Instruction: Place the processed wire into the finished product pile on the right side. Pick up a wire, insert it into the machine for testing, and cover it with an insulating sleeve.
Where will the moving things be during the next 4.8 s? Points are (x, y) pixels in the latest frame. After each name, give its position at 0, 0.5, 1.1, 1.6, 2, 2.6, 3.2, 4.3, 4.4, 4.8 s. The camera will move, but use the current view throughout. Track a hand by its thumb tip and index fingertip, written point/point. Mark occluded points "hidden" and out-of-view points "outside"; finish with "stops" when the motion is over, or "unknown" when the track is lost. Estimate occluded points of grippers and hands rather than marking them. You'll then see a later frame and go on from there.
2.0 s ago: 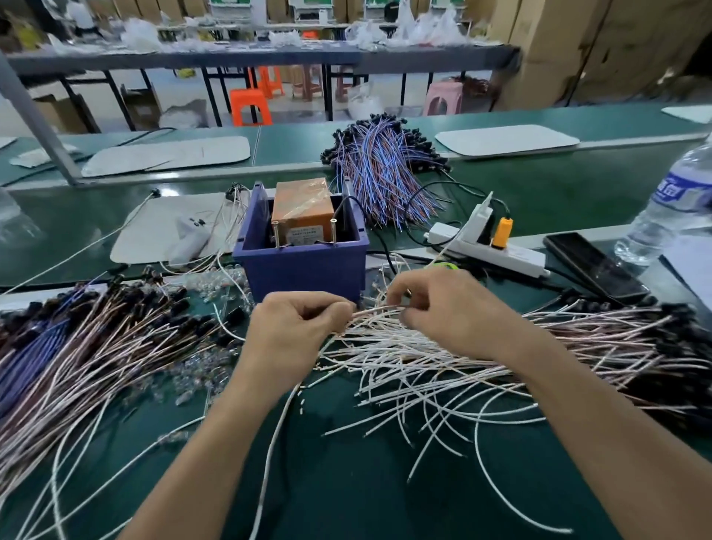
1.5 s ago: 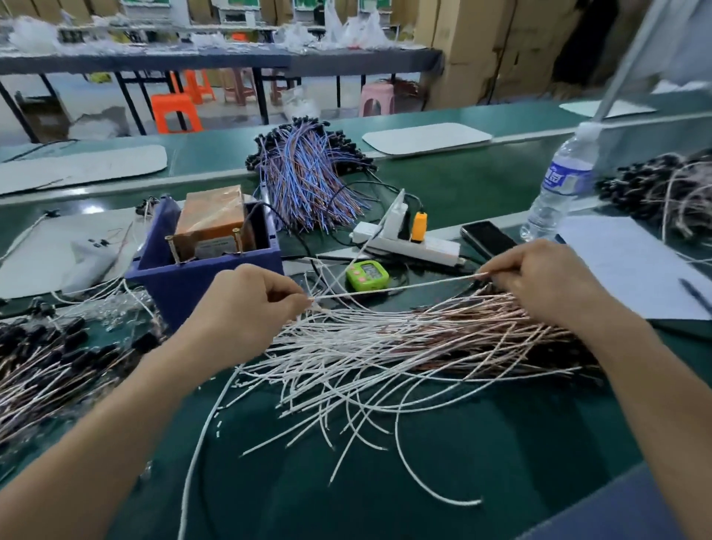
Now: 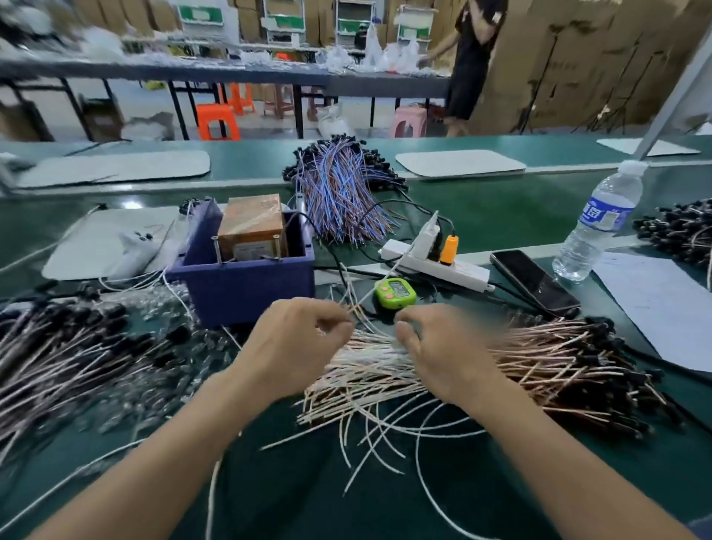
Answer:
white and brown wire with black socket: hidden hidden (65, 358) (97, 326) (230, 298) (295, 338) (267, 344) (232, 329) (233, 334) (240, 320)
small clear bulb: hidden hidden hidden hidden hidden hidden hidden (405, 318) (405, 321) (403, 338)
left hand: (348, 323)/(352, 323) (88, 368)/(99, 357) (75, 357)/(80, 338) (11, 346)/(37, 349) (140, 297)/(140, 302) (269, 327)/(273, 321) (262, 358)/(261, 366) (126, 304)/(122, 293) (129, 314)/(115, 296) (89, 313)/(72, 298)
right hand: (398, 321)/(395, 331) (164, 338)/(137, 350) (101, 336)/(88, 348) (192, 300)/(189, 310) (322, 293)/(318, 298) (285, 322)/(276, 355) (270, 330)/(259, 338) (291, 326)/(284, 342) (283, 331)/(278, 346) (287, 328)/(284, 338)

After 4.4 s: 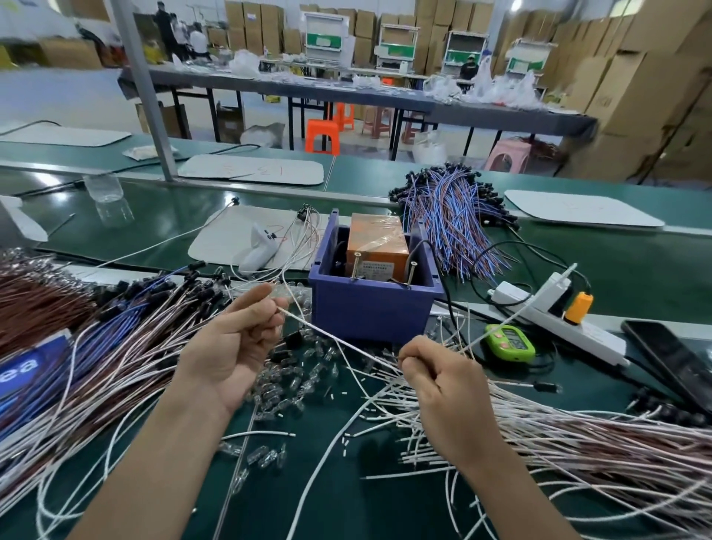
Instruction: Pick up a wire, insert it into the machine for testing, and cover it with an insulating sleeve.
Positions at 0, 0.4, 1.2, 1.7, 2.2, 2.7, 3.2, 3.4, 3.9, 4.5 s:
white and brown wire with black socket: (362, 352) (365, 338) (369, 395) (395, 375) (390, 355) (381, 369) (378, 367) (379, 368) (384, 368) (366, 357)
small clear bulb: (560, 389) (547, 406) (540, 397) hidden hidden hidden hidden hidden hidden hidden
left hand: (275, 311)/(272, 293) (239, 300)/(232, 285) (320, 318)/(318, 349) (353, 320)/(371, 353) (349, 292)/(355, 291) (342, 295)/(340, 301) (334, 289)/(334, 293) (335, 289)/(334, 293) (335, 289)/(336, 293) (295, 282)/(311, 302)
right hand: (406, 360)/(402, 375) (409, 357)/(405, 368) (415, 347)/(407, 352) (443, 277)/(451, 283) (423, 287)/(428, 292) (425, 286)/(429, 293) (427, 283)/(432, 288) (429, 281)/(435, 289) (439, 277)/(444, 285) (427, 344)/(422, 334)

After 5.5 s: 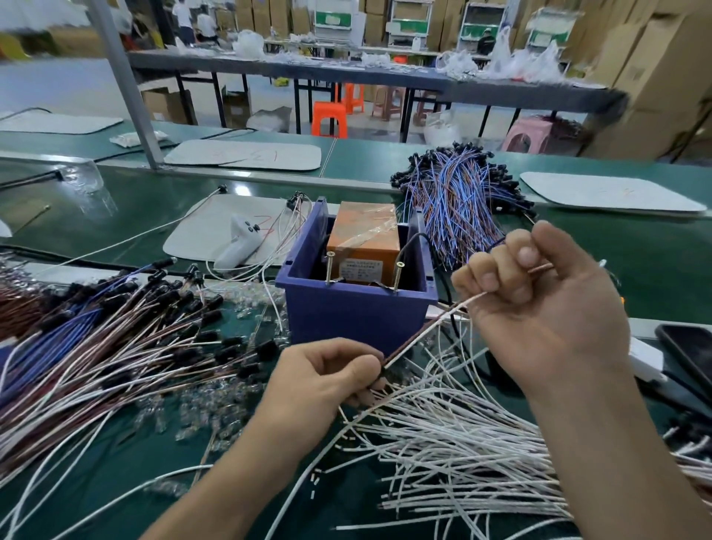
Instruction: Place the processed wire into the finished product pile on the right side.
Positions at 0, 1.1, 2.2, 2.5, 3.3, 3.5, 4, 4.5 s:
white and brown wire with black socket: (439, 318) (478, 368) (470, 370) (474, 368) (473, 370) (473, 371) (475, 372) (474, 366)
small clear bulb: hidden (366, 375) (367, 392) (370, 398) (378, 399) hidden hidden hidden
left hand: (380, 363)/(386, 359) (369, 363)/(371, 363) (375, 352)/(363, 419) (386, 365)/(338, 412) (392, 364)/(379, 434) (396, 373)/(397, 395) (378, 358)/(357, 420) (397, 370)/(400, 420)
right hand: (528, 223)/(532, 262) (381, 384)/(364, 370) (370, 396)/(363, 407) (371, 405)/(369, 418) (380, 399)/(388, 437) (372, 409)/(382, 440) (383, 401)/(407, 435) (397, 393)/(410, 427)

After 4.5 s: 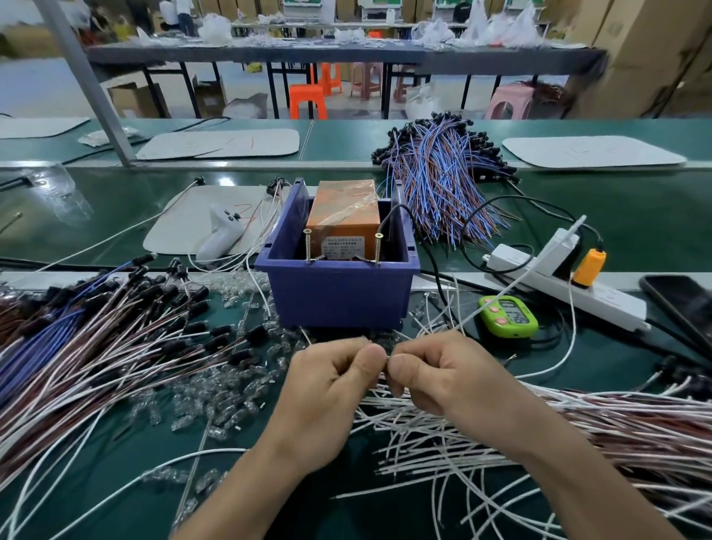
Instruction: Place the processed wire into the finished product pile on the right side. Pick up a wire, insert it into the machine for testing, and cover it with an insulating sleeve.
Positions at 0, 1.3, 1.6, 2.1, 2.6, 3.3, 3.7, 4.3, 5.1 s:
white and brown wire with black socket: (458, 328) (455, 334) (453, 333) (444, 334) (451, 327) (450, 330) (450, 330) (464, 319) (468, 319)
small clear bulb: hidden hidden hidden hidden (331, 354) (381, 367) (388, 368) (379, 367) (387, 363)
left hand: (383, 340)/(389, 388) (345, 351)/(358, 334) (307, 336)/(324, 331) (271, 342)/(271, 337) (318, 359)/(326, 352) (372, 372)/(380, 354) (378, 373)/(388, 353) (373, 371)/(382, 356) (383, 371)/(385, 353)
right hand: (384, 362)/(400, 394) (383, 389)/(400, 412) (384, 391)/(398, 411) (383, 367)/(380, 375) (379, 371)/(375, 353) (402, 408)/(396, 369) (421, 370)/(400, 352) (391, 380)/(385, 357) (395, 371)/(389, 353)

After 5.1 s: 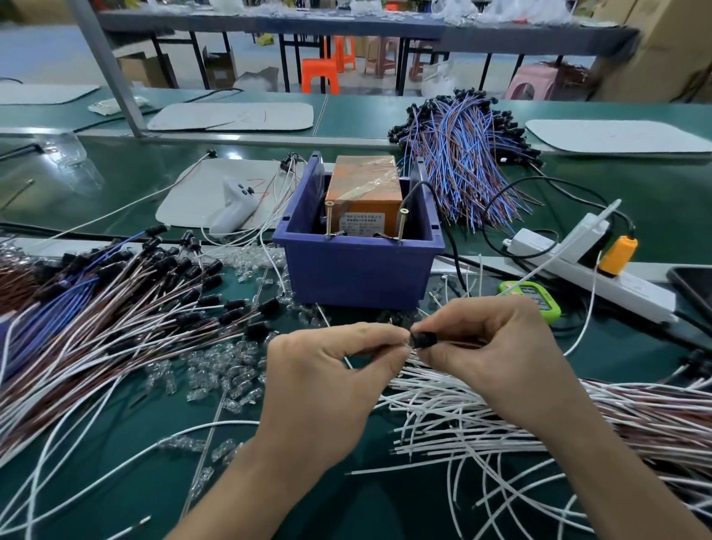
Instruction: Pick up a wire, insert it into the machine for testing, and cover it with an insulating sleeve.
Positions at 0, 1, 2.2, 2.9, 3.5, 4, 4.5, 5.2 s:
left hand: (403, 350)/(408, 331) (403, 344)/(404, 321) (396, 342)/(402, 333) (399, 354)/(407, 332) (404, 338)/(402, 326) (415, 339)/(412, 322) (419, 346)/(420, 326) (404, 351)/(411, 325)
right hand: (415, 351)/(410, 332) (412, 354)/(413, 336) (410, 351)/(405, 336) (410, 356)/(404, 343) (410, 349)/(406, 328) (453, 349)/(442, 322) (416, 365)/(414, 337) (411, 355)/(407, 337)

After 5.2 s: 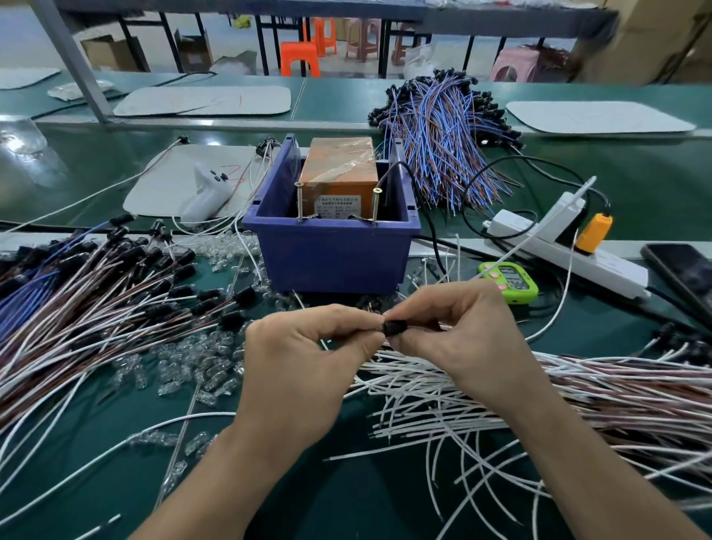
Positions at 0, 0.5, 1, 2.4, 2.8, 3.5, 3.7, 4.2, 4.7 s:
white and brown wire with black socket: (476, 283) (476, 284) (479, 282) (480, 285) (473, 287) (465, 290) (462, 288) (462, 281) (452, 285)
small clear bulb: (380, 328) (374, 321) (375, 318) (376, 318) (373, 318) (370, 331) (373, 336) (353, 300) (381, 318)
left hand: (380, 334)/(386, 308) (376, 325)/(377, 311) (378, 319)/(376, 308) (379, 325)/(378, 305) (372, 326)/(379, 308) (377, 340)/(380, 310) (380, 345)/(379, 316) (367, 308)/(350, 289) (388, 328)/(376, 291)
right hand: (389, 338)/(383, 320) (383, 336)/(382, 316) (386, 336)/(384, 317) (385, 329)/(382, 313) (384, 329)/(379, 313) (383, 338)/(372, 323) (384, 338)/(376, 322) (394, 326)/(383, 305) (392, 325)/(373, 309)

